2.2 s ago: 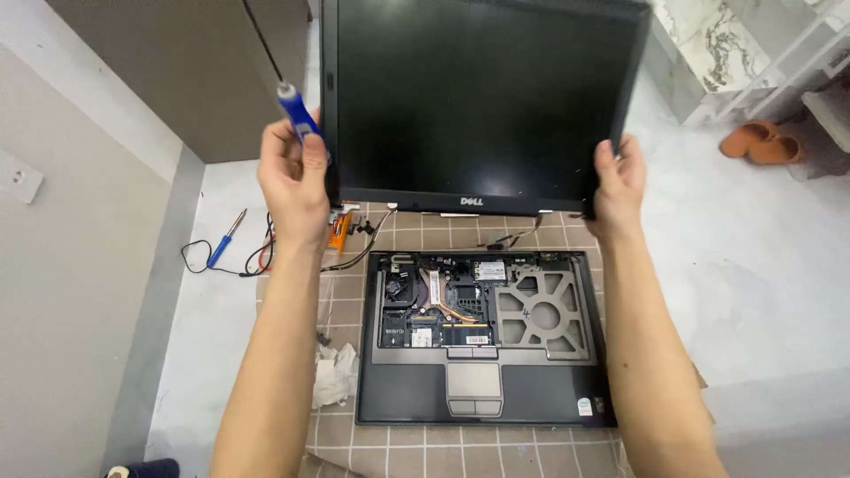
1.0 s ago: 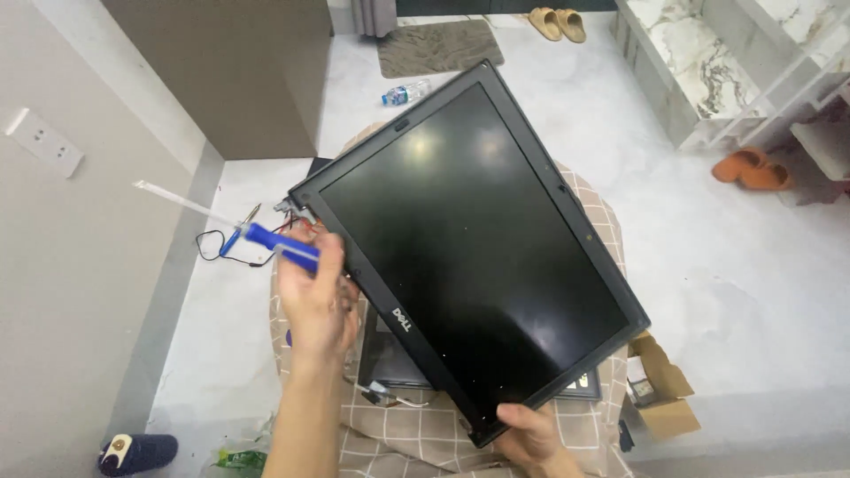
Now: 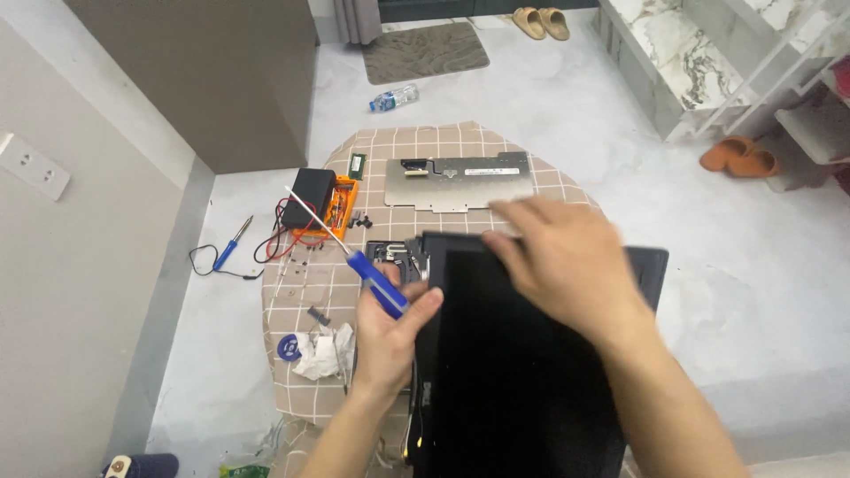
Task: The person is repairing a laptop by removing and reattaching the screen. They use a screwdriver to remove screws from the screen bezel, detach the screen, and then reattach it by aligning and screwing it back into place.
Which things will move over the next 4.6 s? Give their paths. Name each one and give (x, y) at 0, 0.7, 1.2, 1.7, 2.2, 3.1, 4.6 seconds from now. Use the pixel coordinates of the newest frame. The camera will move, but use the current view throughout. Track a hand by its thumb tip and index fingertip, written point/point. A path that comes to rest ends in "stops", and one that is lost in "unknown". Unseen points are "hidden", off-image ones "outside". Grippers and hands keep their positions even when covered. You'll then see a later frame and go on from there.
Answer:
black Dell laptop screen: (531, 365) (555, 386) (562, 392) (561, 414) (553, 410) (568, 279) (586, 332)
blue-handled screwdriver: (363, 267) (345, 342) (360, 352) (380, 364) (404, 380) (282, 345) (340, 405)
left hand: (432, 302)/(399, 282) (330, 392)/(317, 396) unknown
right hand: (496, 237)/(506, 212) (515, 265)/(535, 287) (542, 281)/(563, 304) (556, 330)/(577, 337) (555, 335)/(576, 340) (718, 125)/(707, 172) (729, 166)/(705, 162)

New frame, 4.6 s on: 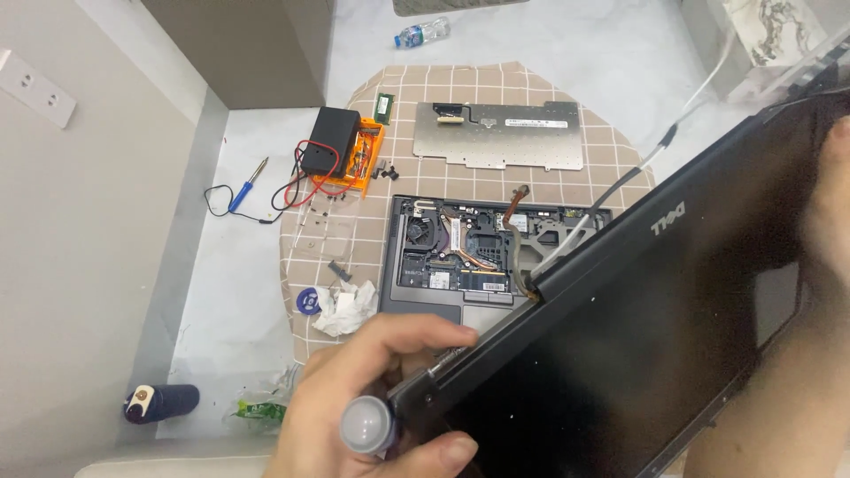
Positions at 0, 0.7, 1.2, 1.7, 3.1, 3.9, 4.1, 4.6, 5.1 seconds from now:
black Dell laptop screen: (651, 332) (474, 306) (506, 345) (591, 375) (534, 369) (527, 367) (516, 363) (510, 350) (515, 368)
blue-handled screwdriver: (367, 425) (361, 152) (452, 221) (354, 404) (552, 341) (589, 301) (588, 264) (520, 217) (543, 266)
left hand: (464, 449)/(462, 342) (407, 148)/(407, 113) (491, 231)/(496, 206) (360, 429)/(327, 448) (551, 411)/(504, 452) (557, 368)/(569, 368) (558, 302)/(574, 279) (566, 226)/(500, 119) (564, 277)/(510, 248)
right hand: outside/(810, 128) (648, 330)/(618, 352) (547, 262)/(565, 182) (615, 313)/(631, 312) (589, 278)/(588, 267) (558, 256)/(557, 249) (560, 247)/(560, 235) (555, 240)/(581, 181) (569, 249)/(577, 210)

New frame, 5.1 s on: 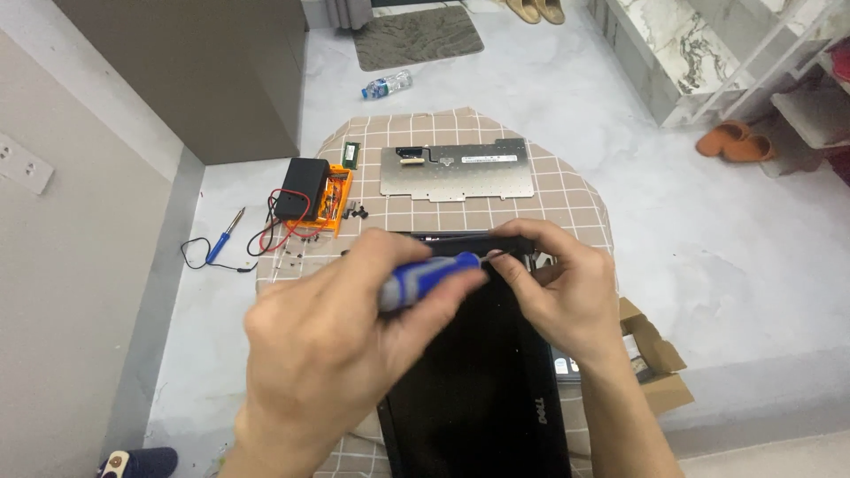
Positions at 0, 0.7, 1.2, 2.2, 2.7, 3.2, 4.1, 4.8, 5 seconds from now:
blue-handled screwdriver: (449, 270) (482, 273) (485, 269) (487, 273) (476, 276) (471, 279) (497, 242) (514, 236) (503, 241)
left hand: (467, 277)/(420, 258) (497, 319)/(478, 281) (426, 332)/(482, 305) (543, 309)/(466, 263) (521, 282)/(399, 337) (477, 311)/(427, 265) (544, 257)/(488, 202) (555, 276)/(500, 177) (494, 276)/(526, 238)
right hand: (499, 262)/(500, 229) (501, 262)/(492, 233) (502, 264)/(488, 242) (511, 268)/(500, 248) (505, 273)/(499, 236) (505, 271)/(511, 221) (516, 256)/(509, 242) (515, 249)/(524, 248) (522, 249)/(530, 255)

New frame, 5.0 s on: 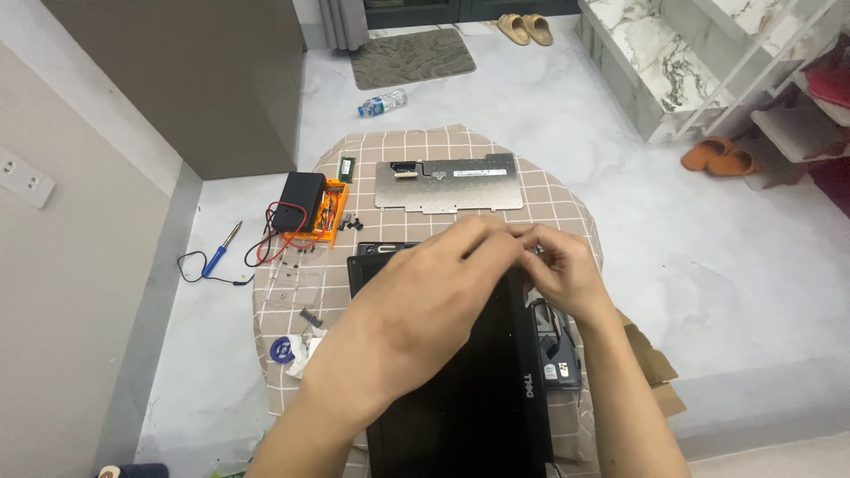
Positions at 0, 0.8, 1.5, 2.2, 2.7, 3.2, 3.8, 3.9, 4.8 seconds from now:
black Dell laptop screen: (449, 372) (457, 362) (463, 365) (469, 367) (463, 368) (460, 366) stops
blue-handled screwdriver: (494, 243) (458, 262) (432, 325) (440, 373) (329, 369) (268, 345) (228, 332) (228, 329) (365, 365)
left hand: (485, 274)/(514, 238) (458, 334)/(494, 285) (405, 370)/(408, 336) (416, 433)/(411, 397) (205, 397)/(265, 373) (195, 363)/(120, 344) (162, 349)/(151, 335) (159, 345)/(121, 326) (380, 373)/(381, 363)
right hand: (514, 255)/(522, 261) (507, 261)/(505, 256) (521, 306)/(540, 247) (525, 326)/(543, 283) (520, 329)/(533, 275) (526, 276)/(531, 236) (518, 270)/(515, 245) (518, 266)/(513, 254) (523, 266)/(523, 259)

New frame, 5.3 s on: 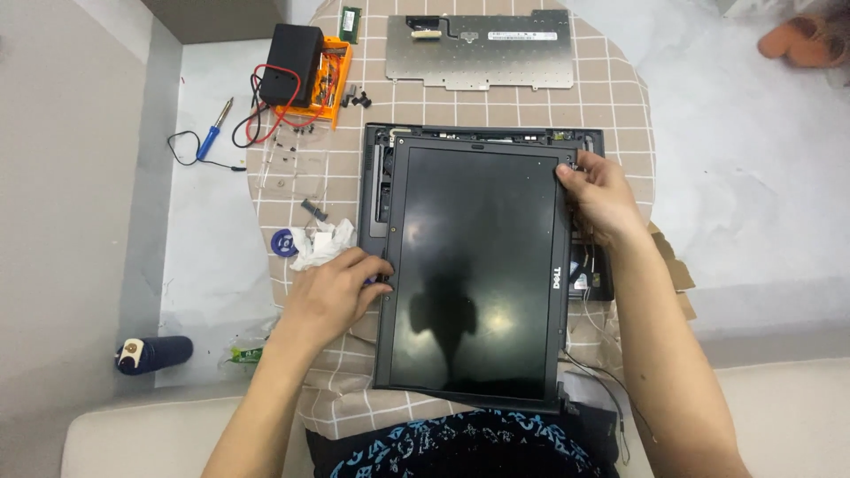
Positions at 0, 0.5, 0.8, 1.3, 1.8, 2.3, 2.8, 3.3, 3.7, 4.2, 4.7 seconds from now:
black Dell laptop screen: (474, 272) (474, 264) (482, 253) (527, 208) (531, 203) (525, 231) (514, 242) (496, 247) stops
blue-handled screwdriver: (375, 279) (364, 279) (359, 307) (319, 321) hidden hidden hidden (359, 330) (347, 348) (271, 142) (330, 257)
crumpled white tissue: (323, 243) (323, 243) (323, 243) (323, 243) (323, 243) (323, 243) (323, 243) (323, 243) (323, 243) (323, 243) (342, 252)
left hand: (383, 287)/(384, 278) (381, 277)/(384, 267) (382, 319)/(379, 280) (350, 326)/(344, 285) (418, 334)/(427, 318) (444, 313)/(441, 313) (457, 328)/(452, 330) (451, 333)/(447, 335) (457, 343)/(452, 339) (284, 152)/(282, 138) (331, 271)/(335, 251)
right hand: (564, 166)/(562, 156) (568, 154)/(562, 147) (578, 141)/(575, 132) (632, 107)/(627, 100) (644, 100)/(634, 96) (626, 123)/(618, 120) (608, 127)/(601, 123) (579, 135)/(591, 135) (577, 136)/(590, 140) (564, 143)/(587, 132) (564, 144)/(588, 132)

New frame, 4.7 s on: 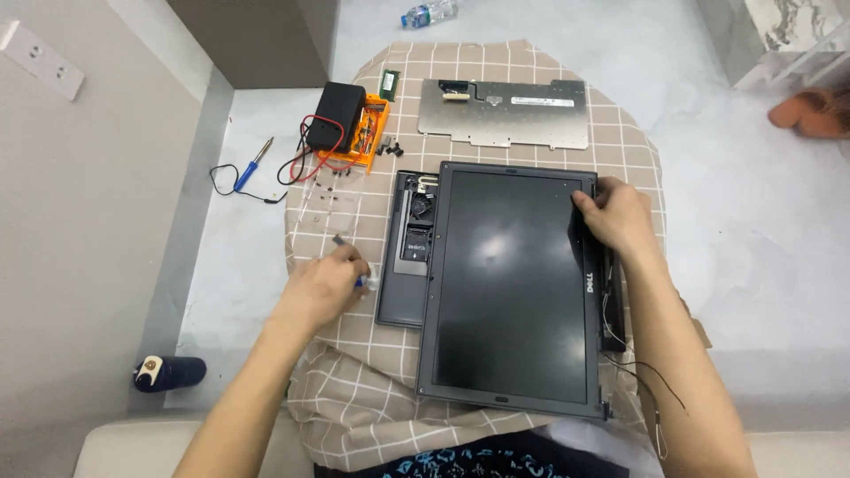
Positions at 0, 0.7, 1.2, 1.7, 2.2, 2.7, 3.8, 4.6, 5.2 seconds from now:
blue-handled screwdriver: (359, 281) (316, 171) (316, 178) (324, 176) (321, 236) (337, 226) (271, 232) (422, 212) (386, 231)
crumpled white tissue: (368, 279) (336, 178) (342, 185) (339, 184) (326, 183) stops
small black plastic strip: (340, 240) (340, 240) (340, 240) (340, 240) (340, 240) hidden (459, 257) (480, 200) (476, 224)
left hand: (358, 294)/(363, 276) (322, 180)/(330, 169) (333, 191)/(328, 179) (333, 186)/(336, 176) (341, 264)/(352, 242) (352, 234)/(351, 228) (344, 242)/(346, 238) (440, 213)/(443, 209) (494, 238)/(494, 221)
right hand: (577, 198)/(598, 189) (580, 196)/(600, 187) (578, 200)/(600, 190) (577, 201)/(598, 192) (572, 219)/(590, 202) (576, 228)/(591, 198) (480, 276)/(483, 266) (494, 213)/(492, 209) (505, 241)/(504, 233)

